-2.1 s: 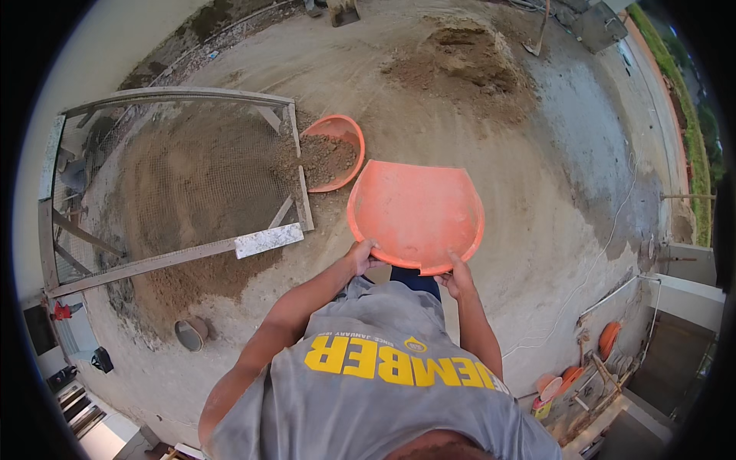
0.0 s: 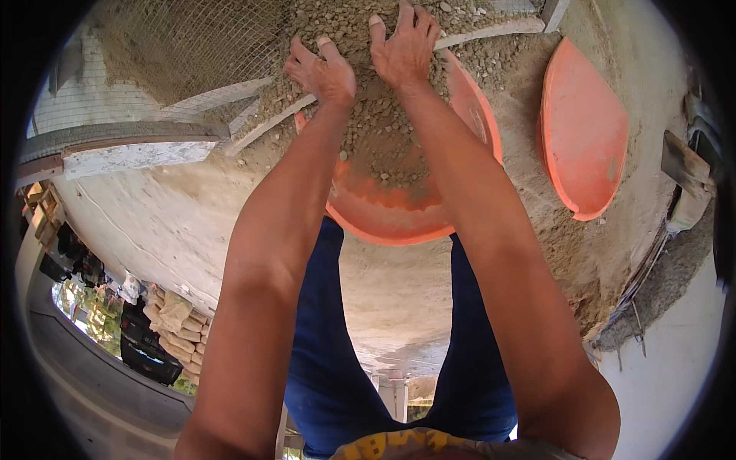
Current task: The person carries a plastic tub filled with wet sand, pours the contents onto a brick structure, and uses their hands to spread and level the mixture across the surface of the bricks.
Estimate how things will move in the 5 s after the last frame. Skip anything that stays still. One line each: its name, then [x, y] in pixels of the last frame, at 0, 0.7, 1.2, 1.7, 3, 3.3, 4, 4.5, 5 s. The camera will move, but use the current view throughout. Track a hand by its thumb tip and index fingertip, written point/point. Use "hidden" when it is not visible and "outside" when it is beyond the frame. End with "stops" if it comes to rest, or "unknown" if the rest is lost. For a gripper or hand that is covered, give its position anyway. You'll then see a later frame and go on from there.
orange plastic scoop tub: [393, 155] [393, 155] [393, 155] [393, 155] [376, 175] [442, 323] [455, 440] [471, 436] [498, 427]
left hand: [328, 41]/[292, 39] [348, 130]/[340, 117] [328, 87]/[303, 74] [364, 68]/[336, 55] [277, 198]/[278, 198] [256, 332]/[256, 315] [484, 457]/[475, 454] [499, 440]/[496, 434] [524, 427]/[523, 421]
right hand: [378, 26]/[409, 6] [375, 114]/[382, 95] [354, 87]/[338, 68] [421, 29]/[442, 13] [494, 178]/[499, 166] [570, 343]/[579, 322] [451, 445]/[447, 437] [450, 441]/[447, 435] [473, 434]/[469, 430]

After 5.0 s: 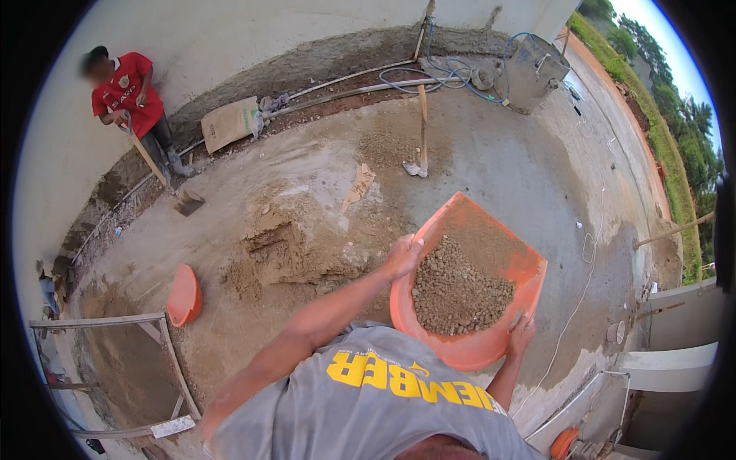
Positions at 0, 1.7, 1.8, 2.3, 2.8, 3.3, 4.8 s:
orange plastic scoop tub: [466, 283] [401, 50] [403, 55] [424, 67] [439, 65] [434, 96] [439, 118]
left hand: [421, 241]/[420, 245] [409, 48]/[406, 55] [424, 47]/[421, 55] [470, 66]/[465, 75] [466, 74]/[467, 81] [455, 120]/[458, 122] [423, 146]/[424, 147]
right hand: [528, 314]/[519, 322] [397, 32]/[397, 37] [395, 38]/[393, 43] [403, 50]/[392, 52] [415, 45]/[413, 49] [411, 73]/[413, 75] [443, 91]/[440, 99]

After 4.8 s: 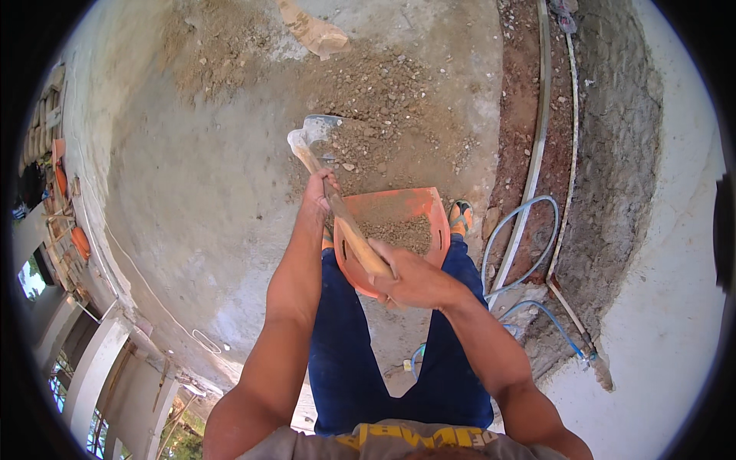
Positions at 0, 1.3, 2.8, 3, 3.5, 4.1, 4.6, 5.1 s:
wooden-handled hoe: [338, 209] [367, 196] [382, 277] [385, 173] [402, 162] [390, 225] [459, 184] [354, 223]
left hand: [329, 167]/[330, 170] [380, 202]/[371, 207] [403, 288]/[401, 295] [400, 168]/[398, 180] [410, 157]/[410, 170] [407, 232]/[403, 239] [460, 197]/[454, 200] [371, 252]/[368, 252]
right hand: [373, 284]/[372, 260] [369, 307]/[374, 296] [429, 382]/[438, 369] [430, 277]/[437, 262] [440, 264]/[440, 251] [425, 337]/[433, 324] [431, 264]/[444, 244] [369, 325]/[375, 299]

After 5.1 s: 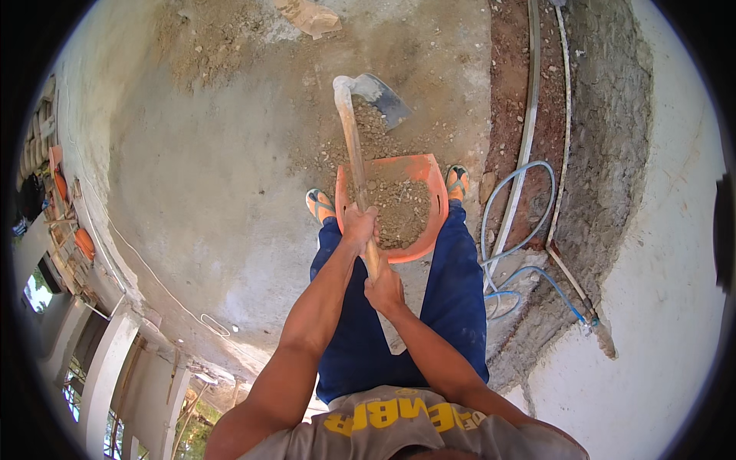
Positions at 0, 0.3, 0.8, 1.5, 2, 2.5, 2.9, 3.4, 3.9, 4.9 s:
wooden-handled hoe: [359, 184] [306, 142] [400, 189] [416, 243] [411, 114] [417, 87] [418, 87] [427, 88] [419, 96] [318, 60]
left hand: [376, 211]/[373, 211] [329, 155]/[322, 154] [417, 213]/[407, 208] [426, 245]/[423, 247] [412, 190]/[419, 196] [254, 296]/[257, 295] [269, 330]/[278, 329] [243, 301]/[252, 299] [243, 307]/[250, 301] [248, 61]/[276, 83]
right hand: [374, 283]/[380, 257] [334, 227]/[338, 220] [405, 275]/[409, 272] [413, 355]/[417, 354] [429, 205]/[437, 190] [416, 147]/[428, 141] [411, 139]/[426, 141] [418, 125]/[423, 134] [410, 136]/[418, 140] [379, 222]/[401, 143]

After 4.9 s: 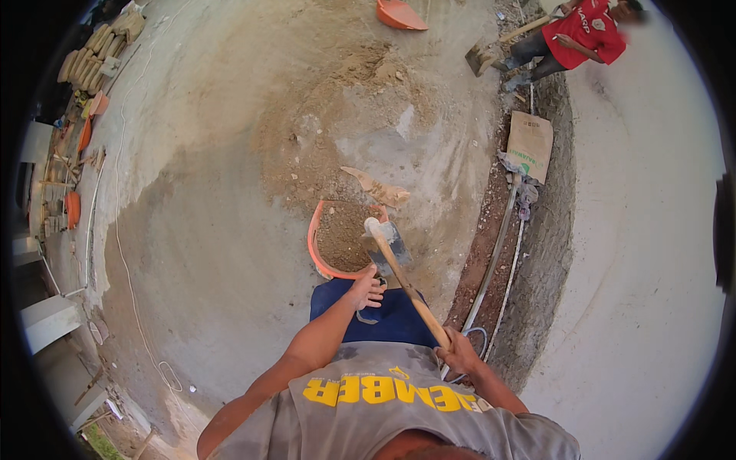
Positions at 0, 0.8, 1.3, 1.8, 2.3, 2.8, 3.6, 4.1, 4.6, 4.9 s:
orange plastic scoop tub: [345, 239] [345, 239] [345, 239] [345, 239] [345, 239] [345, 239] [345, 239] [351, 238] [348, 229] [295, 211]
wooden-handled hoe: [407, 285] [343, 190] [361, 269] [327, 202] [361, 235] [369, 279] [452, 198] [452, 198] [452, 198] hidden
left hand: [376, 267]/[379, 280] [349, 182]/[349, 184] [375, 272]/[370, 271] [326, 195]/[329, 196] [369, 237]/[367, 240] [384, 289]/[379, 290] [304, 245]/[300, 248] [315, 232]/[317, 246] [310, 247]/[319, 262] [256, 238]/[272, 256]
right hand: [436, 351]/[441, 335] [377, 223]/[378, 213] [408, 319]/[409, 310] [373, 205]/[371, 202] [391, 280]/[394, 273] [405, 344]/[409, 336] [455, 223]/[443, 231] [392, 233]/[385, 248] [415, 212]/[411, 236] [428, 147]/[431, 190]

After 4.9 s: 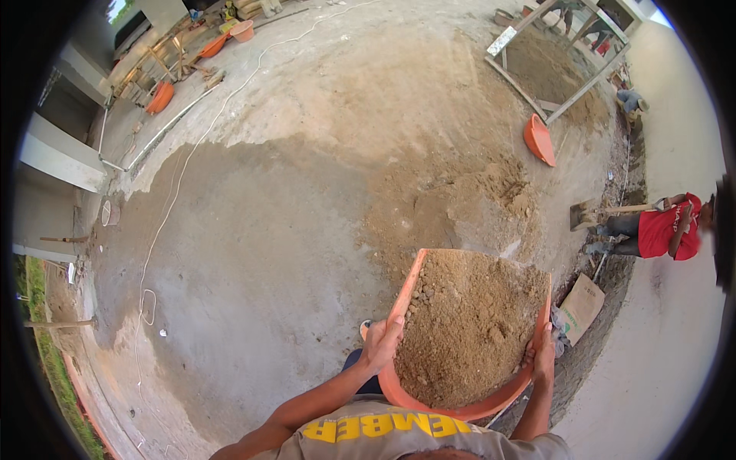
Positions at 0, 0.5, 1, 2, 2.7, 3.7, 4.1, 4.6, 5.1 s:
orange plastic scoop tub: [466, 331] [431, 200] [409, 75] outside outside outside outside outside outside
left hand: [400, 318]/[400, 338] [372, 180]/[374, 201] [352, 66]/[355, 84] outside outside outside outside outside outside
right hand: [552, 323]/[534, 349] [519, 200]/[504, 225] [473, 65]/[468, 87] [477, 1]/[473, 12] outside outside outside outside outside

